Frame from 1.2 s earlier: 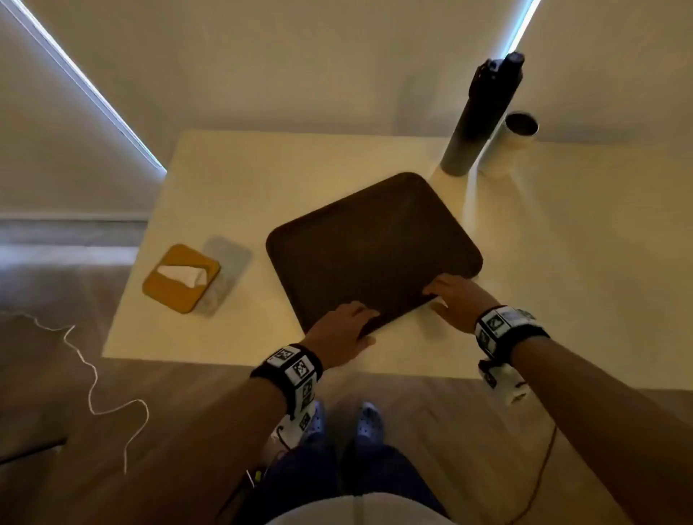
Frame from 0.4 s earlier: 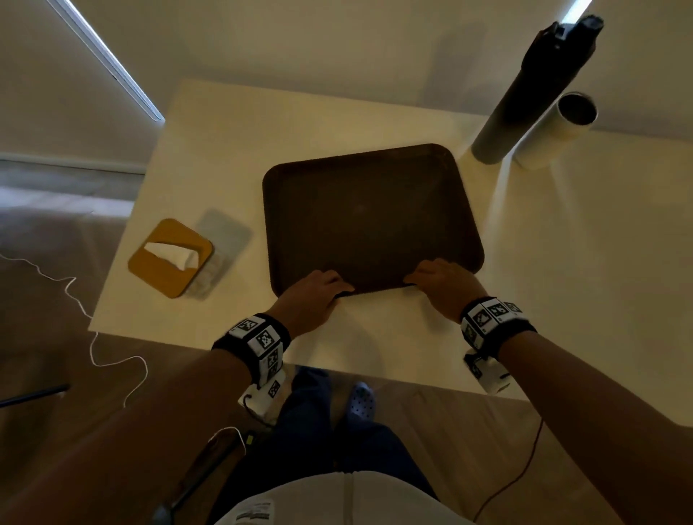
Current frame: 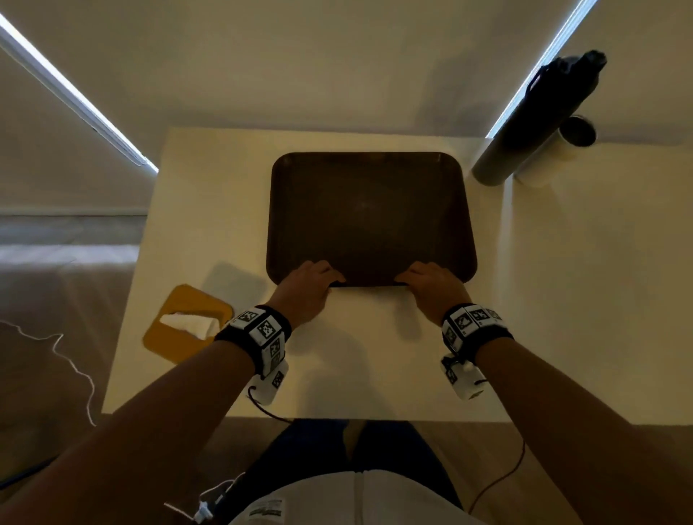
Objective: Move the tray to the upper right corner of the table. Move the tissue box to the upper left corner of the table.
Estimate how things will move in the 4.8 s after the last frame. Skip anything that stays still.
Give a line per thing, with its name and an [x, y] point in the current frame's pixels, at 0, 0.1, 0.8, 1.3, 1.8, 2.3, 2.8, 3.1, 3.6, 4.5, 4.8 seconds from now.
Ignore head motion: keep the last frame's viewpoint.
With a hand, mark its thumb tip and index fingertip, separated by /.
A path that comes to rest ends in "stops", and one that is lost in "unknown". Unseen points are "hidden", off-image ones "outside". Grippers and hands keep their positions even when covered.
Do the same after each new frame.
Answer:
dark brown tray: [370, 219] [369, 216] [367, 208] [368, 209] [368, 205] stops
tissue box with orange-brown lid: [189, 325] [189, 325] [189, 325] [189, 325] [189, 325] [189, 325] [189, 325] [189, 325] [191, 324] [204, 152] [206, 151]
left hand: [328, 288]/[343, 276] [326, 285]/[342, 274] [318, 258]/[317, 238] [267, 254]/[263, 233] [268, 244]/[264, 224] [283, 243]/[266, 219] [197, 314]/[193, 289] [162, 380]/[144, 319] [167, 362]/[164, 305] [186, 181]/[183, 142] [187, 177]/[185, 140]
right hand: [417, 288]/[398, 278] [414, 286]/[396, 275] [410, 272]/[411, 255] [465, 265]/[470, 248] [464, 262]/[468, 246] [458, 255]/[473, 233] [331, 284]/[325, 258] [234, 342]/[231, 291] [214, 351]/[215, 289] [221, 175]/[221, 135] [222, 172]/[226, 130]

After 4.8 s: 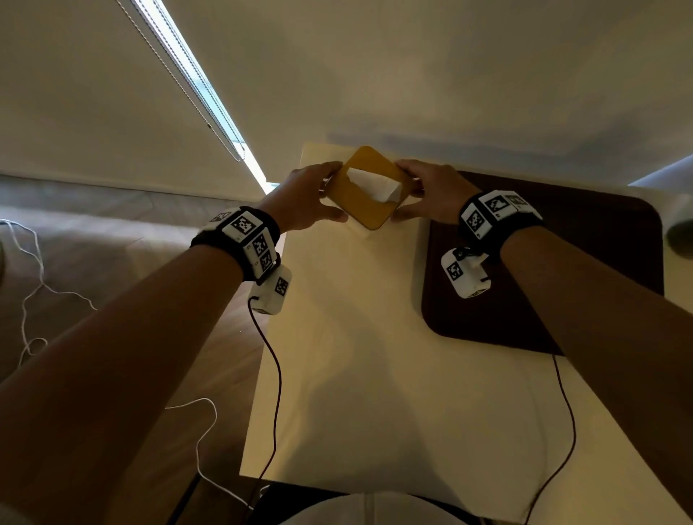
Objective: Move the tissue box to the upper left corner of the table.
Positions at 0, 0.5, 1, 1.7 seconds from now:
tissue box with orange-brown lid: [369, 188] [370, 188] [370, 177] [363, 174]
left hand: [346, 220]/[342, 170] [331, 173]/[341, 171] [335, 179]/[342, 172] [330, 184]/[336, 174]
right hand: [391, 220]/[393, 164] [385, 224]/[410, 209] [381, 202]/[390, 174] [379, 194]/[383, 171]

